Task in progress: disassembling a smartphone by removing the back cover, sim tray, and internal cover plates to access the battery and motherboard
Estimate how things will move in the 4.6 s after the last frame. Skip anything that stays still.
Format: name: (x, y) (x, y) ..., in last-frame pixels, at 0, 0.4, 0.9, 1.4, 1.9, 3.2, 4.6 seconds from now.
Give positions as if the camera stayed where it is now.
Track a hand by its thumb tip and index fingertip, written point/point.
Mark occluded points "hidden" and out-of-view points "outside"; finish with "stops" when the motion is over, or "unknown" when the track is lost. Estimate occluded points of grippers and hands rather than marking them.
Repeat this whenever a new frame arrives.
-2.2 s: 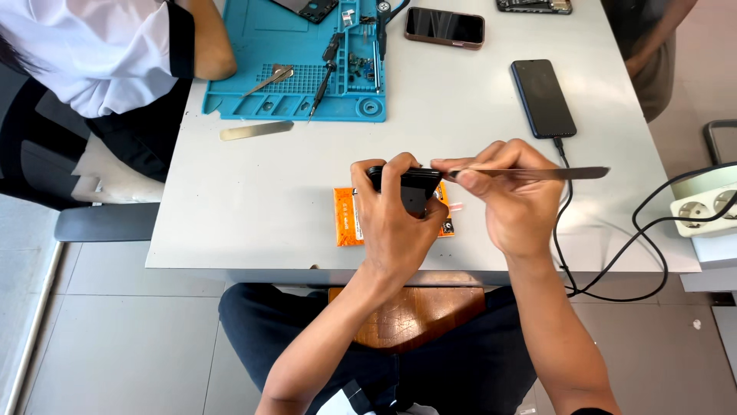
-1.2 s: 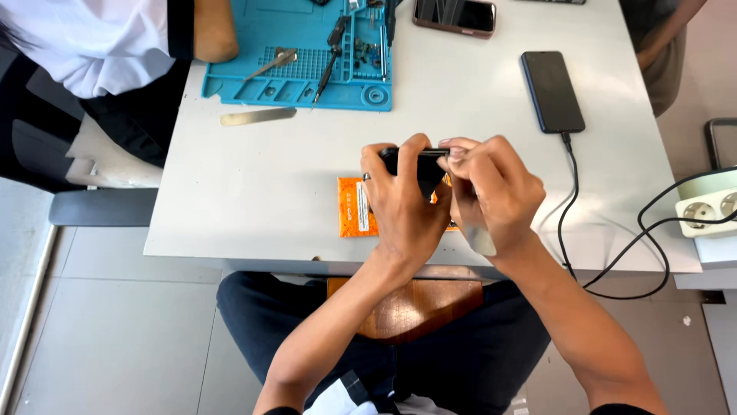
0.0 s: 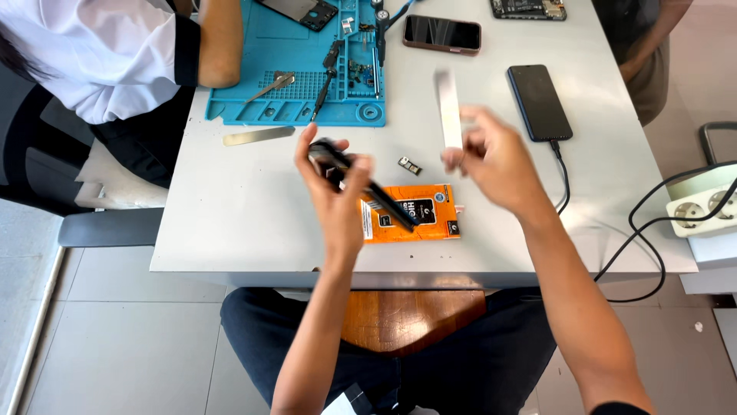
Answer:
smartphone body with battery: (363, 187) (357, 205) (367, 207) (368, 206) (384, 210) (389, 215) (396, 216)
black phone back cover: (368, 188) (373, 191) (433, 166) (501, 159) (493, 151) stops
flat metal pry tool: (449, 113) (441, 155) (434, 151) (425, 146) stops
black precision screwdriver: (322, 93) (322, 93) (322, 93) (322, 93) (322, 93) (322, 93) (444, 185)
left hand: (362, 161)/(309, 130) (340, 151)/(354, 136) (327, 157)/(355, 138) (324, 164)/(354, 143) (341, 194)/(337, 156) (375, 251)/(357, 187) (360, 264)/(364, 176)
right hand: (441, 154)/(448, 120) (449, 169)/(451, 149) (452, 175)/(444, 173) (526, 170)/(532, 154) (400, 252)/(398, 168) (407, 241)/(398, 191) (444, 186)/(450, 181)

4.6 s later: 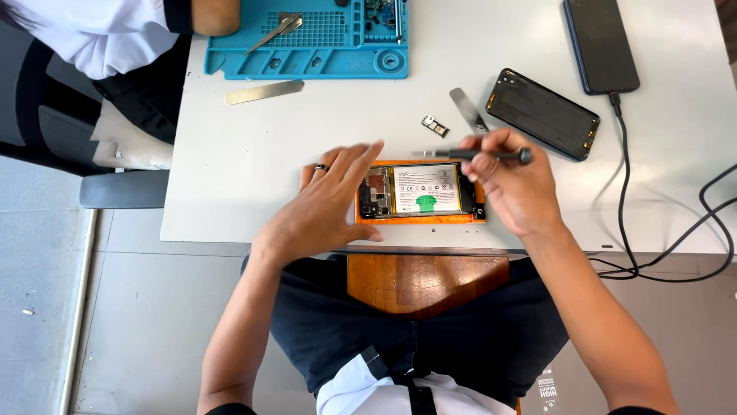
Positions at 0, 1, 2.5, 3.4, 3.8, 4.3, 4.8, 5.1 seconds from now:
smartphone body with battery: (417, 190) (441, 203) (451, 206) (450, 204) (452, 204) (445, 204) stops
black precision screwdriver: (474, 154) (451, 139) (442, 157) (449, 156) (445, 162) (458, 187) (455, 189) (442, 196)
left hand: (375, 243)/(381, 143) (418, 246)/(423, 176) (414, 245)/(417, 180) (414, 243)/(422, 176) (426, 185)/(425, 176) (394, 144)/(399, 138) (419, 194)/(434, 204) (418, 196)/(430, 204)
right hand: (475, 155)/(483, 149) (442, 142)/(467, 95) (441, 161)/(442, 169) (445, 181)/(440, 138) (447, 168)/(460, 158) (460, 195)/(458, 180) (455, 199)/(454, 181) (475, 177)/(465, 194)

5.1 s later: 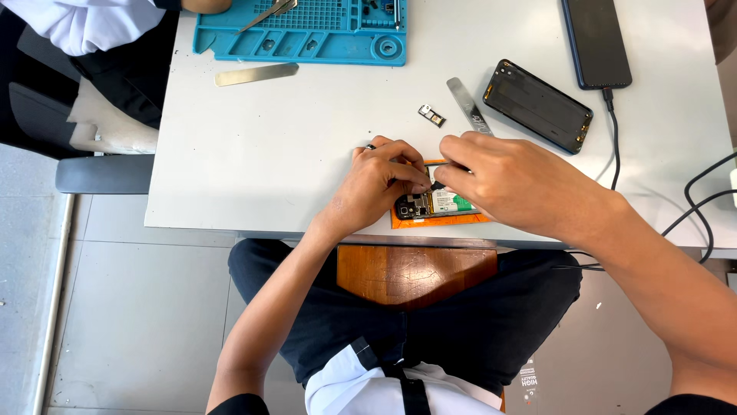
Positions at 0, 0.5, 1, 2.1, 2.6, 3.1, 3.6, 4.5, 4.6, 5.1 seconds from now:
smartphone body with battery: (444, 194) (444, 193) (427, 201) (441, 192) (444, 191) (447, 189) (448, 184) stops
black precision screwdriver: (442, 182) (443, 183) (447, 184) (459, 177) (459, 174) (462, 166) (456, 166) (455, 168) (455, 166) (473, 133)
left hand: (417, 182)/(429, 190) (417, 183)/(433, 190) (408, 182)/(427, 193) (417, 224)/(400, 161) (413, 221)/(411, 163) (413, 221)/(409, 160) (418, 196)/(412, 150) (409, 169)/(431, 180) (413, 173)/(430, 179) (367, 122)/(370, 121)
right hand: (476, 162)/(466, 180) (472, 167)/(467, 179) (471, 168)/(457, 191) (472, 172)/(462, 192) (468, 185)/(472, 188) (495, 176)/(456, 184) (468, 166)/(463, 157) (458, 172)/(459, 160) (459, 170)/(459, 159) (480, 133)/(481, 124)

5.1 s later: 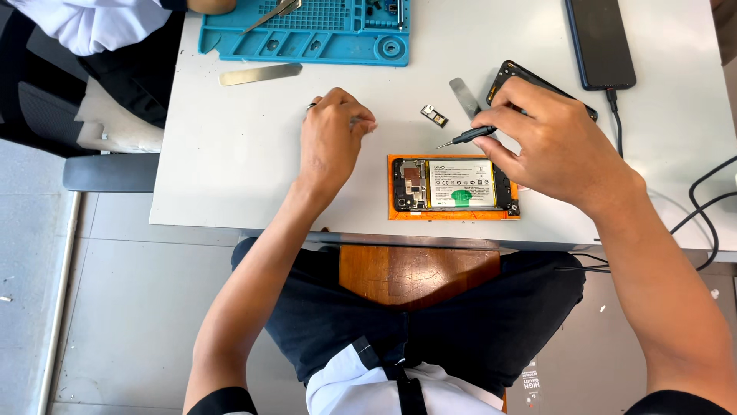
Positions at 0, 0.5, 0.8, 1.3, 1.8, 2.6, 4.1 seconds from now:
smartphone body with battery: (453, 184) (448, 186) (446, 185) (442, 185) (424, 193) (431, 184) (454, 184)
black precision screwdriver: (473, 134) (456, 180) (457, 184) (448, 193) (441, 200) (447, 194) (477, 177)
left hand: (369, 122)/(371, 121) (418, 230)/(433, 199) (414, 221)/(432, 205) (415, 219)/(430, 207) (414, 212)/(428, 191) (419, 213)/(431, 197) (428, 214)/(430, 190)
right hand: (481, 134)/(482, 125) (459, 185)/(461, 176) (459, 189)/(458, 177) (457, 190)/(458, 186) (460, 195)/(427, 209) (466, 196)/(434, 201) (478, 184)/(480, 166)

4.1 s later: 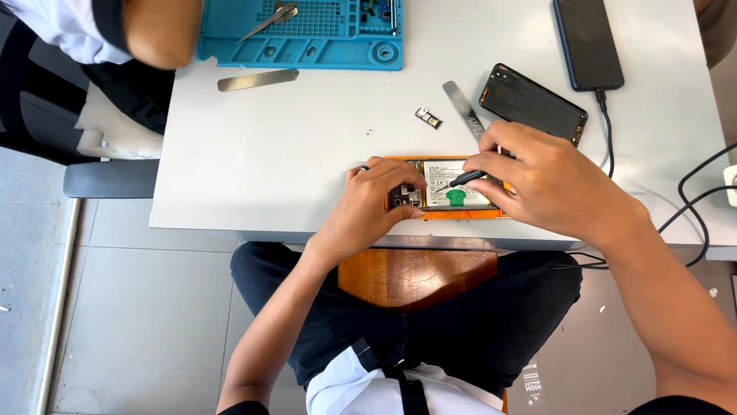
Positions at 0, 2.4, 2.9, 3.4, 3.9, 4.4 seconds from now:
black precision screwdriver: (468, 178) hidden hidden hidden (503, 147) (503, 143)
left hand: (422, 215)/(423, 191) (369, 268)/(373, 270) (373, 267)/(377, 267) (382, 274)/(383, 272) (352, 184)/(356, 187) (346, 126)/(354, 119)

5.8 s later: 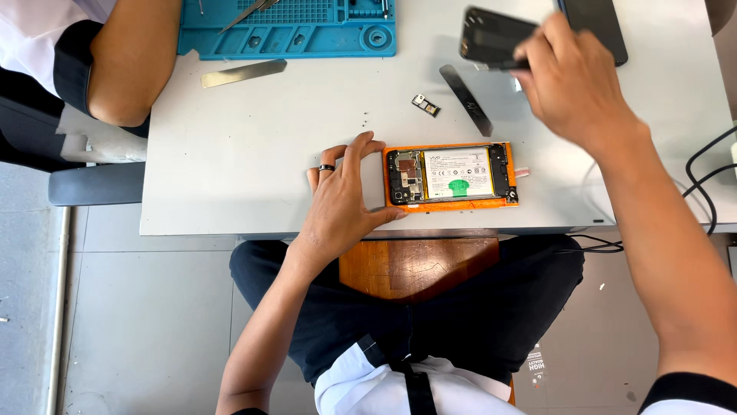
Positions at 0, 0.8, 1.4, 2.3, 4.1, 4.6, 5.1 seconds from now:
black phone back cover: (512, 40) (453, 23) stops
flat metal pry tool: (465, 99) (459, 91) (452, 83) (459, 67) stops
black precision screwdriver: (509, 66) (427, 99) (478, 104) (446, 36) hidden hidden (384, 3)
right hand: (518, 75)/(526, 56) (429, 109)/(437, 95) (467, 109)/(464, 87) (455, 36)/(448, 24) unknown

